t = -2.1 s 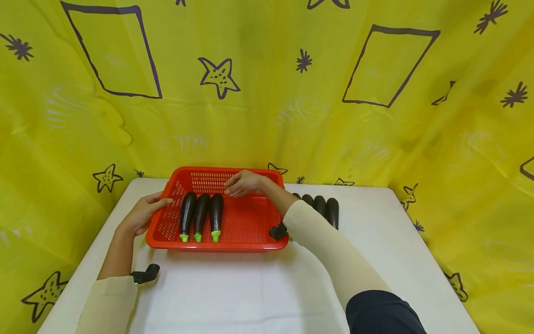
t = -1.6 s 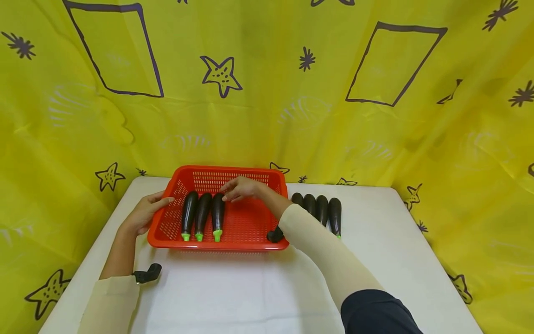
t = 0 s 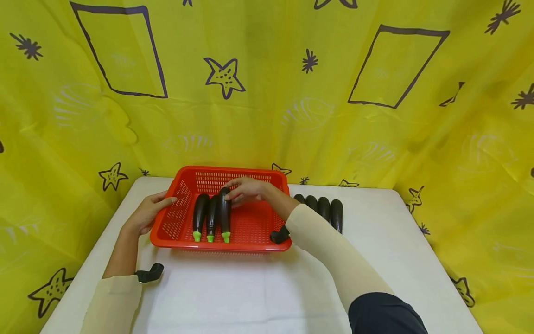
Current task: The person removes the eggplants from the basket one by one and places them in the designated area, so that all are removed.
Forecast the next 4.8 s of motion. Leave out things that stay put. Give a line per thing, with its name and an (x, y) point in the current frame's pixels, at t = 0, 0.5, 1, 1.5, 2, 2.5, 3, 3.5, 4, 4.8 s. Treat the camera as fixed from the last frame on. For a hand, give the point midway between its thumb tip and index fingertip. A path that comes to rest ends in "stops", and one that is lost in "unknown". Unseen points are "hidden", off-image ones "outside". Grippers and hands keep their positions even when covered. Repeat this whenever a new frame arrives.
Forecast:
dark purple eggplant with green stem: (225, 213) (235, 204) (249, 202) (271, 201) (288, 201) (306, 200) (326, 206) (339, 211) (348, 214) (352, 219)
right hand: (227, 195) (236, 185) (256, 183) (278, 180) (297, 182) (318, 180) (333, 187) (347, 193) (356, 197) (359, 204)

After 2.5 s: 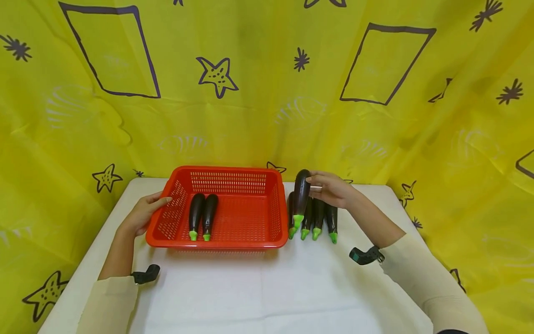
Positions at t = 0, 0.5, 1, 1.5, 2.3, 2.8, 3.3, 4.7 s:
dark purple eggplant with green stem: (300, 197) (322, 203) (337, 211) (350, 212) (351, 217) stops
right hand: (312, 177) (327, 184) (340, 189) (350, 194) (352, 200) (350, 202) (351, 203) (355, 197)

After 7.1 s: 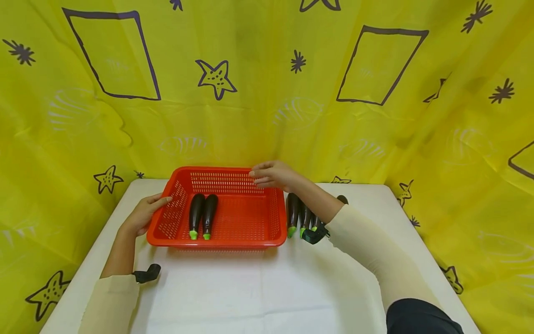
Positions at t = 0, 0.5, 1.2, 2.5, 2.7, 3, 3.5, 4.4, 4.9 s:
right hand: (256, 172) (241, 171) (232, 179) (220, 195) (219, 197) (219, 199) (219, 198) (217, 200) (216, 200)

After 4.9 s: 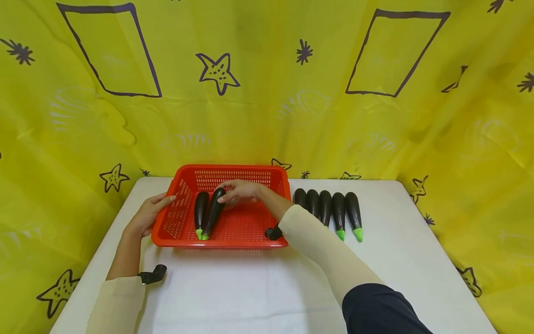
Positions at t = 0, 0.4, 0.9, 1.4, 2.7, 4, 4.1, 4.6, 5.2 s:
dark purple eggplant with green stem: (214, 212) (216, 208) (223, 200) (230, 197) (263, 192) (318, 193) (322, 193) (339, 194) (357, 199)
right hand: (220, 198) (223, 192) (230, 184) (236, 179) (267, 174) (321, 173) (325, 173) (345, 175) (360, 180)

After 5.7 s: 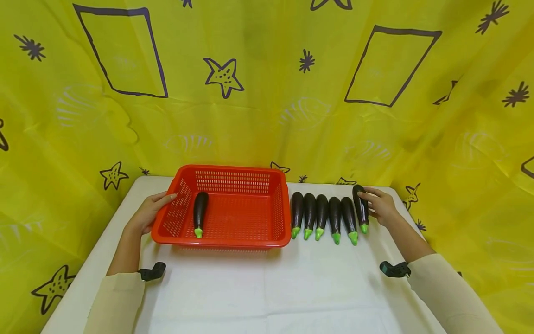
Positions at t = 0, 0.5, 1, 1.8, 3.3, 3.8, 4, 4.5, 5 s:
right hand: (364, 190) (366, 196) (364, 202) (367, 200) (323, 176) (302, 174) (294, 174) (277, 173) (263, 172)

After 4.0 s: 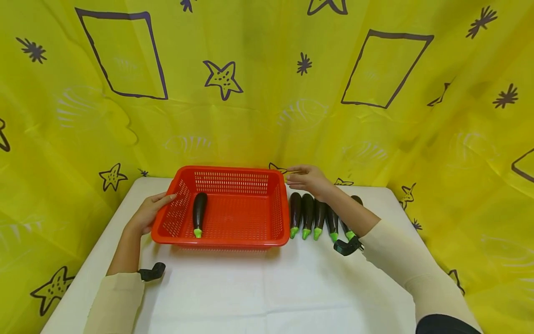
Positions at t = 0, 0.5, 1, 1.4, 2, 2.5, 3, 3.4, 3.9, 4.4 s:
right hand: (292, 174) (275, 173) (262, 172) (252, 177) (239, 178) (232, 182) (224, 185) (215, 191) (204, 198) (207, 198)

